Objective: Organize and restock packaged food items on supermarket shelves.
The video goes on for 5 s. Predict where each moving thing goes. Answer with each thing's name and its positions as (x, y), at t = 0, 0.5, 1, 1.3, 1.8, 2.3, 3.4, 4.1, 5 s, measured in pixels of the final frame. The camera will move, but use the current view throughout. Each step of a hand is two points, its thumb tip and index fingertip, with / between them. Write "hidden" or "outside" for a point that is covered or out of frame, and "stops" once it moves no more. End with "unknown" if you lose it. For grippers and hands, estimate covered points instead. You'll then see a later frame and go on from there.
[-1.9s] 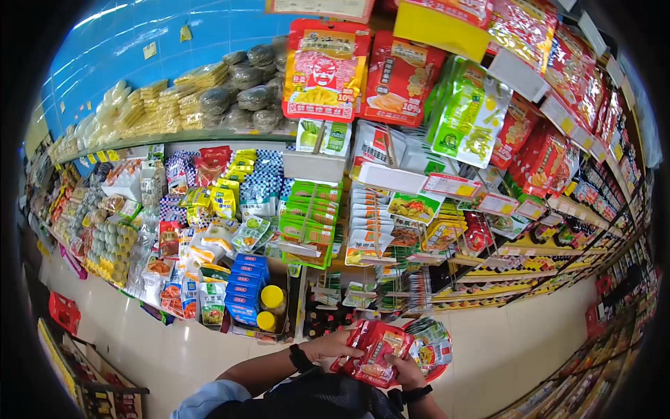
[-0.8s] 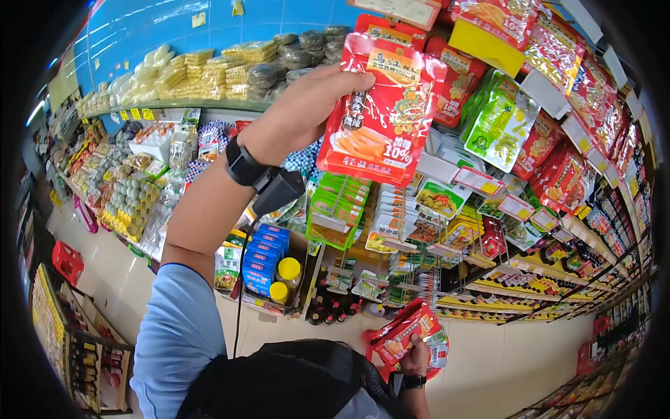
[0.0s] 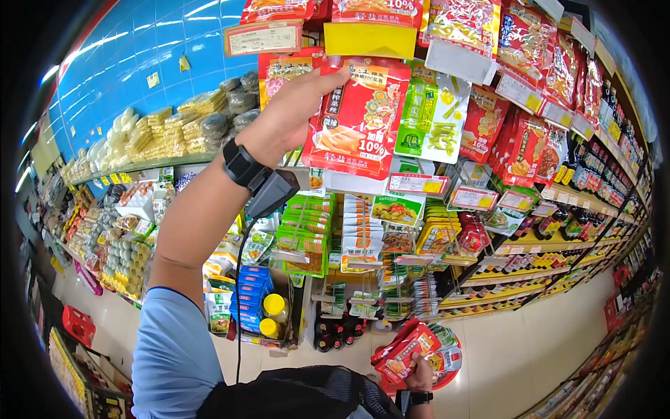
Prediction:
red pickled vegetable pouch: (358, 118) (359, 113) (360, 99) (368, 101) (363, 96) (363, 96) (363, 96) hidden hidden
red pickled vegetable pouch: hidden hidden hidden hidden hidden hidden (376, 312) (372, 94) (376, 90)
red pickled vegetable pouch stack: (406, 353) (404, 351) (406, 354) (402, 354) (382, 345) (365, 343) (403, 350) (400, 352) (379, 344)
left hand: (344, 69)/(356, 78) (347, 63)/(356, 67) (327, 100)/(322, 71) (342, 107)/(358, 80) (373, 343)/(376, 330) (352, 328)/(360, 326) (376, 310)/(363, 303) (345, 122)/(344, 110) (394, 190)/(384, 138)
right hand: (414, 354)/(413, 346) (412, 351)/(409, 344) (415, 355)/(414, 349) (411, 355)/(409, 349) (388, 349)/(390, 336) (375, 343)/(375, 333) (407, 354)/(408, 332) (409, 358)/(414, 340) (387, 348)/(391, 333)

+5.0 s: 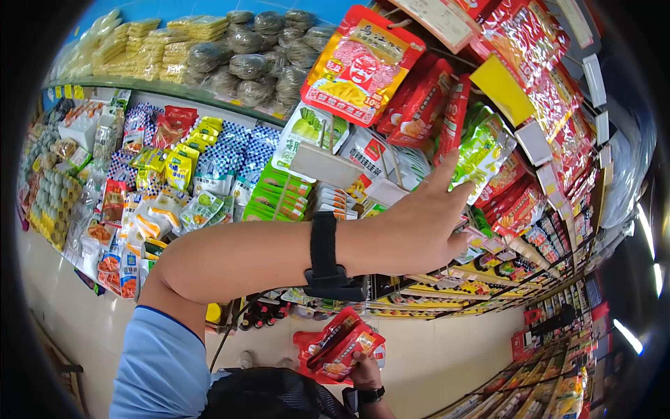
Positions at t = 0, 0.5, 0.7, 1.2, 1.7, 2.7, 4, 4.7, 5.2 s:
red pickled vegetable pouch: (453, 118) (436, 111) (436, 111) (436, 111) (436, 111) hidden hidden hidden hidden
red pickled vegetable pouch: hidden hidden (337, 327) (338, 312) (454, 233) (464, 149) (460, 163) stops
red pickled vegetable pouch: hidden hidden hidden hidden hidden hidden hidden (331, 342) (361, 330)
red pickled vegetable pouch stack: (344, 348) (351, 348) (358, 346) (365, 352) (368, 358) (368, 363) (362, 356) (361, 341) (345, 358)
left hand: (464, 236)/(467, 181) (428, 270)/(450, 228) (351, 320)/(348, 308) (331, 298)/(335, 296) (453, 195)/(454, 180) (481, 95)/(474, 94) (403, 284)/(413, 266) (334, 336)/(331, 328) (362, 319)/(371, 293)
right hand: (355, 353)/(354, 338) (362, 354)/(360, 339) (362, 351)/(362, 332) (375, 353)/(372, 338) (374, 362)/(375, 353) (377, 367)/(377, 356) (377, 355)/(371, 346) (365, 337)/(350, 331) (363, 349)/(356, 341)

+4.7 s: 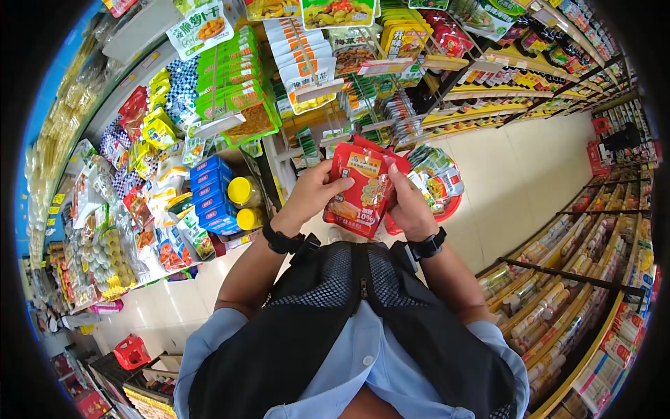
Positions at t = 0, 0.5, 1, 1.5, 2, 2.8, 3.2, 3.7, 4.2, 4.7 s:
red pickled vegetable pouch: (358, 189) (334, 161) hidden hidden hidden hidden hidden hidden hidden hidden
red pickled vegetable pouch stack: (393, 173) (388, 202) (404, 210) (410, 214) (407, 216) (400, 207) (374, 200) (319, 168) outside hidden
left hand: (352, 180)/(350, 171) (311, 146)/(313, 101) unknown
right hand: (394, 166)/(375, 164) (406, 182)/(394, 175) (426, 188)/(415, 181) (431, 194)/(421, 187) (425, 193)/(416, 192) (421, 187)/(413, 184) (399, 168)/(381, 176) (411, 189)/(402, 201) (417, 194)/(410, 202) (416, 200)/(409, 208)

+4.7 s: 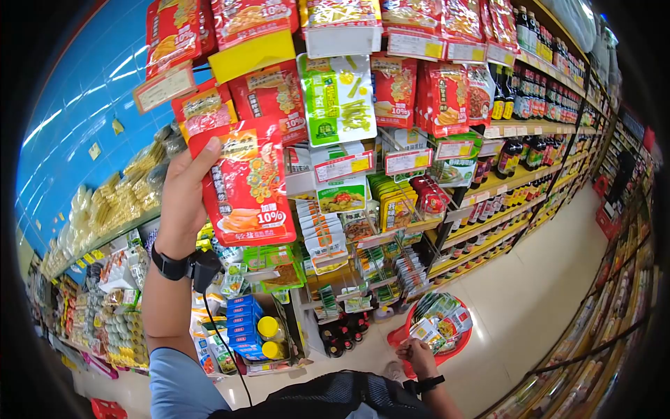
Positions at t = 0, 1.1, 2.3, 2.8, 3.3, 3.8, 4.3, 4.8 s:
red pickled vegetable pouch stack: (246, 183) (267, 151) (274, 132) (274, 126) (279, 118) stops
left hand: (213, 142)/(229, 137) (236, 111)/(247, 110) (239, 91)/(251, 93) (239, 86)/(250, 86) (243, 79)/(252, 77) (236, 118)/(230, 97) (241, 155)/(247, 137) (328, 358)/(326, 359)
right hand: (412, 338)/(406, 345) (412, 338)/(409, 345) (407, 341)/(403, 352) (407, 346)/(402, 352) (404, 345)/(399, 353) (403, 345)/(399, 353) (396, 340)/(392, 348) (393, 352)/(390, 357)

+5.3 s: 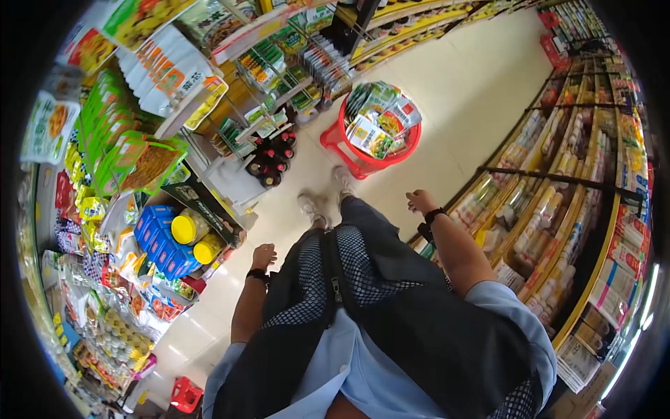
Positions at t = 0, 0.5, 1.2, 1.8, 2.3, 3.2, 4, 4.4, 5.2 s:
white seaweed pouch stack: (370, 137) (370, 137) (369, 132) (370, 132) (411, 124) (286, 208) (299, 219) (325, 190) (450, 95)
white seaweed pouch: hidden hidden hidden hidden hidden hidden (285, 221) (305, 192) (410, 101)
left hand: (273, 245)/(275, 248) (285, 221)/(284, 224) (309, 215)/(307, 219) (317, 208)/(312, 212) (313, 195)/(309, 197) (278, 222)/(260, 186) (274, 222)/(268, 200) (301, 193)/(284, 171) (409, 84)/(399, 73)
right hand: (406, 195)/(408, 201) (387, 164)/(395, 161) (372, 137)/(378, 123) (377, 141)/(378, 131) (412, 124)/(407, 123) (309, 186)/(289, 179) (317, 223)/(301, 195) (337, 190)/(319, 172) (447, 103)/(420, 84)

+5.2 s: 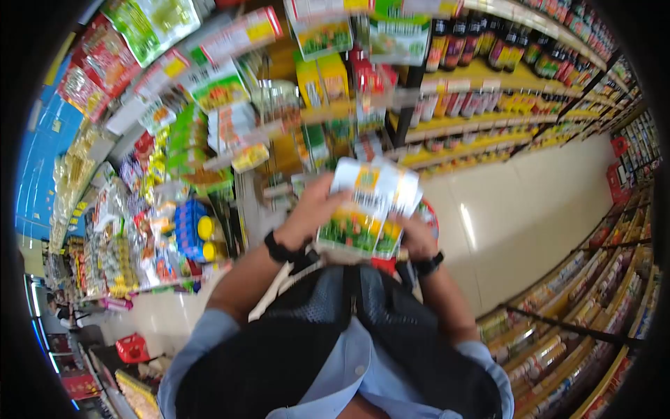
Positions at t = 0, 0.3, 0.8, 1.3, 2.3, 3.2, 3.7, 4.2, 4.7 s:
white seaweed pouch stack: (387, 209) (404, 205) (398, 212) (408, 222) (397, 217) (393, 215) (391, 213) (384, 205) (380, 199)
white seaweed pouch: (356, 207) (367, 201) (338, 111) (331, 54) (341, 52) (333, 53) (332, 49) (333, 43) (330, 36)
left hand: (350, 194)/(352, 184) (353, 183)/(360, 179) (321, 84)/(328, 73) (311, 24)/(315, 13) (320, 24)/(319, 15) (314, 23)/(308, 13) (308, 31)/(301, 28) (316, 25)/(309, 23) (308, 30)/(299, 19)
right hand: (391, 217)/(383, 197) (401, 211)/(397, 189) (406, 217)/(404, 196) (415, 224)/(414, 207) (402, 219)/(402, 203) (398, 218)/(399, 201) (396, 216)/(396, 201) (388, 205)/(388, 190) (385, 199)/(384, 188)

